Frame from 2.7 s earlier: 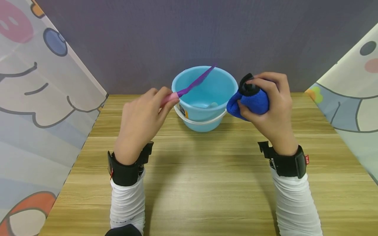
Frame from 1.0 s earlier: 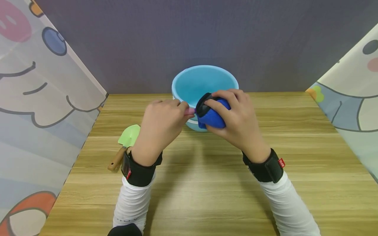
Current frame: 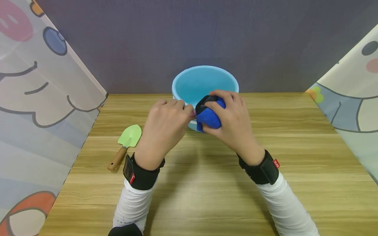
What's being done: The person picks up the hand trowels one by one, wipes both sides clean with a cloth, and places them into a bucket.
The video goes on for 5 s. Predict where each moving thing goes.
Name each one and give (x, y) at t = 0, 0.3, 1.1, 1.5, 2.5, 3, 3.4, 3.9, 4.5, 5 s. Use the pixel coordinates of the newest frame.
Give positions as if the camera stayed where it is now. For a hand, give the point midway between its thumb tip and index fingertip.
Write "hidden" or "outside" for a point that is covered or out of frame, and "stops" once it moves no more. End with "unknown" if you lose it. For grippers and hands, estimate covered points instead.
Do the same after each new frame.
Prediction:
purple trowel with pink handle: (194, 114) (194, 114) (196, 111) (199, 109) (197, 108) (196, 107) (195, 106) (194, 105) stops
blue cloth with black trim: (209, 114) (209, 114) (212, 112) (216, 111) (217, 111) (219, 110) (221, 110) (224, 108) (228, 106) (229, 106)
left hand: (188, 116) (189, 116) (187, 116) (184, 114) (182, 112) (180, 111) (179, 110) (178, 107) stops
right hand: (204, 115) (204, 115) (208, 113) (211, 110) (213, 109) (215, 107) (217, 106) (222, 104) (225, 103) (227, 102)

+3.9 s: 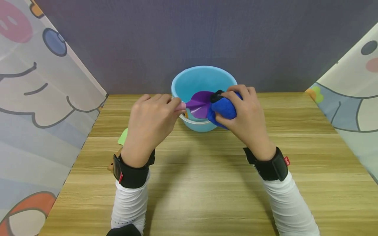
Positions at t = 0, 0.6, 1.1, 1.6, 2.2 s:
blue cloth with black trim: (223, 108) (227, 106) (228, 106) (232, 104) (241, 100)
right hand: (221, 104) (224, 103) (226, 102) (230, 100) (240, 95)

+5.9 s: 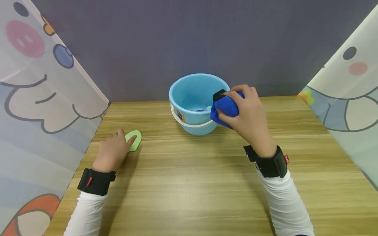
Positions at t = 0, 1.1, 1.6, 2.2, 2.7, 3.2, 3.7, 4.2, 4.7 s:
blue cloth with black trim: (225, 107) (227, 105) (226, 104) (213, 111) (203, 115) (201, 115) (203, 114) (205, 112) (207, 111)
green trowel with wooden handle: (128, 147) (128, 126) (165, 96) (197, 107) hidden hidden hidden (188, 108) (186, 108)
left hand: (123, 142) (122, 128) (159, 101) (191, 114) (185, 114) (180, 111) (180, 112) (177, 111) (175, 111)
right hand: (224, 103) (226, 100) (224, 99) (208, 109) (197, 114) (196, 114) (197, 113) (200, 110) (203, 109)

